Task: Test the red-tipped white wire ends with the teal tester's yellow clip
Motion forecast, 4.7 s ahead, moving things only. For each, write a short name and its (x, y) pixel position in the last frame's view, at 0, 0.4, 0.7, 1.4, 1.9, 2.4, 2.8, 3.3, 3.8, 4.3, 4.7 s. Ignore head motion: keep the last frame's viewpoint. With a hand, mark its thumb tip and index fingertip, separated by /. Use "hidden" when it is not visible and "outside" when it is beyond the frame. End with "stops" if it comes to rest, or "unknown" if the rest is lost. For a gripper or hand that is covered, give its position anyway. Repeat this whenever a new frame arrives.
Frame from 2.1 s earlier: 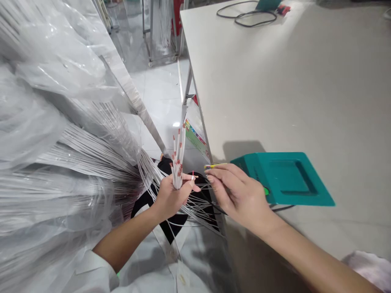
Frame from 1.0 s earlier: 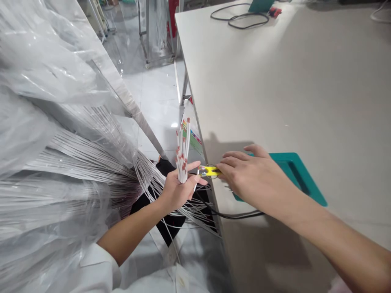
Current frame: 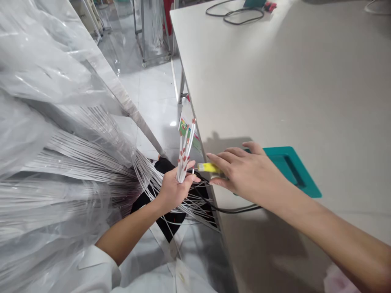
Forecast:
bundle of red-tipped white wires: (183, 164) (173, 166) (179, 172) (180, 181) (185, 181) (145, 174) (162, 175) (173, 178) (171, 177) (174, 181) (160, 179)
left hand: (195, 175)/(194, 162) (188, 179)/(188, 179) (188, 188)/(189, 193) (187, 200)/(187, 200) (194, 198)/(196, 204) (164, 173)/(173, 171) (181, 182)/(184, 182) (185, 189)/(190, 192) (184, 188)/(188, 189) (186, 192)/(188, 195) (184, 189)/(185, 190)
right hand: (213, 174)/(209, 156) (202, 181)/(196, 170) (192, 183)/(187, 179) (215, 183)/(201, 177) (190, 183)/(190, 192) (186, 188)/(184, 192) (183, 195)/(177, 196) (189, 187)/(189, 189) (194, 184)/(190, 179) (191, 189)/(190, 194) (188, 187)/(186, 188)

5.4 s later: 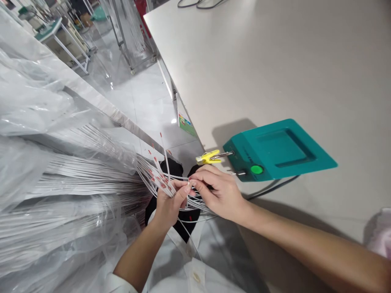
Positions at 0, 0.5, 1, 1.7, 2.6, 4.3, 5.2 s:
bundle of red-tipped white wires: (165, 182) (161, 182) (174, 182) (174, 165) (180, 162) (168, 179) (143, 180)
left hand: (188, 185)/(190, 186) (185, 184)/(187, 185) (190, 189)/(192, 191) (194, 170)/(192, 159) (197, 171)/(192, 158) (183, 194)/(189, 199) (158, 175)/(167, 171)
right hand: (195, 180)/(189, 183) (199, 181)/(190, 177) (195, 187)/(198, 189) (222, 155)/(216, 156) (212, 162)/(204, 148) (199, 178)/(191, 174) (194, 177)/(198, 183)

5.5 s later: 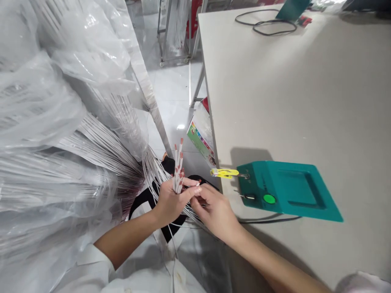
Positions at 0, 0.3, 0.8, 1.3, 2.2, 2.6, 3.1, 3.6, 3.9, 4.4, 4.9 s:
bundle of red-tipped white wires: (178, 175) (178, 176) (183, 177) (175, 177) (176, 176) (176, 175) (177, 175) (180, 178) (175, 175) (189, 180) (191, 162)
left hand: (198, 188)/(197, 185) (194, 183)/(196, 185) (198, 189)/(198, 195) (194, 185)/(194, 193) (196, 190)/(195, 198) (197, 187)/(196, 197) (199, 188)/(199, 197) (199, 192)/(198, 200) (193, 185)/(195, 192) (201, 193)/(204, 200) (210, 176)/(208, 164)
right hand: (194, 195)/(191, 201) (208, 186)/(201, 181) (203, 186)/(198, 189) (201, 187)/(200, 191) (199, 190)/(194, 189) (200, 186)/(197, 184) (203, 188)/(200, 191) (202, 191)/(199, 187) (207, 190)/(202, 190) (206, 192)/(207, 195) (241, 177)/(235, 174)

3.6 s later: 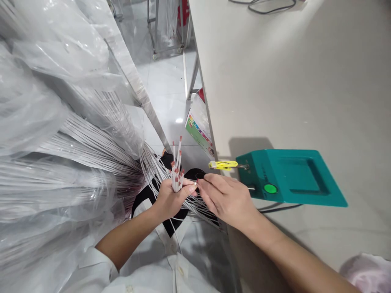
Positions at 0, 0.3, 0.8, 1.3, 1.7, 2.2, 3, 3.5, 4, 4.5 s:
bundle of red-tipped white wires: (177, 174) (172, 171) (187, 176) (187, 157) (188, 157) (194, 159) (176, 162) (179, 171) (182, 171) (189, 173)
left hand: (197, 187)/(197, 196) (191, 180)/(193, 187) (199, 188)/(202, 195) (208, 170)/(206, 158) (210, 169)/(210, 157) (212, 171)/(210, 158) (199, 174)/(196, 173) (199, 186)/(199, 191) (199, 191)/(200, 190) (206, 190)/(203, 199)
right hand: (200, 186)/(197, 182) (205, 184)/(200, 185) (204, 187)/(205, 190) (239, 168)/(233, 166) (238, 163)/(235, 170) (229, 167)/(227, 161) (215, 178)/(206, 171) (202, 185)/(198, 182) (227, 176)/(219, 168) (203, 182)/(200, 187)

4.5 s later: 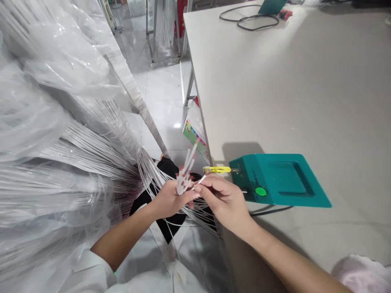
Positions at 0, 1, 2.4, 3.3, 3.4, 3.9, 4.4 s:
bundle of red-tipped white wires: (184, 177) (178, 173) (171, 176) (172, 180) (172, 180) (174, 183) (168, 177)
left hand: (200, 193)/(198, 203) (196, 185)/(197, 189) (195, 190)/(195, 199) (194, 186)/(197, 194) (193, 186)/(197, 192) (192, 187)/(197, 195) (187, 182)/(191, 187)
right hand: (197, 186)/(195, 190) (199, 185)/(195, 182) (195, 189)/(193, 189) (196, 182)/(193, 181) (195, 182)/(192, 180) (198, 187)/(195, 184) (204, 186)/(198, 177)

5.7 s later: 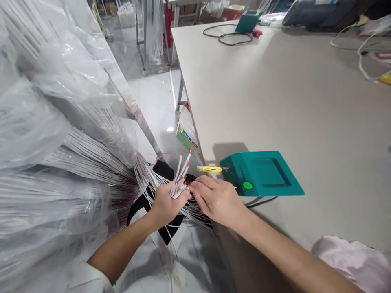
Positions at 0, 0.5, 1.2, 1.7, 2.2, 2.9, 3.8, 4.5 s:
bundle of red-tipped white wires: (178, 182) (179, 163) (187, 166) (187, 166) (171, 168) (180, 189) (156, 167) (173, 174)
left hand: (189, 191)/(192, 197) (195, 173)/(194, 163) (200, 175)/(199, 165) (199, 177)/(198, 166) (187, 178)/(185, 176) (186, 204)/(191, 213) (175, 169)/(182, 171) (189, 181)/(191, 184)
right hand: (194, 188)/(190, 190) (219, 169)/(211, 167) (216, 165)/(220, 173) (213, 174)/(207, 160) (205, 178)/(197, 172) (195, 212)/(188, 205) (192, 182)/(192, 189) (195, 182)/(189, 179)

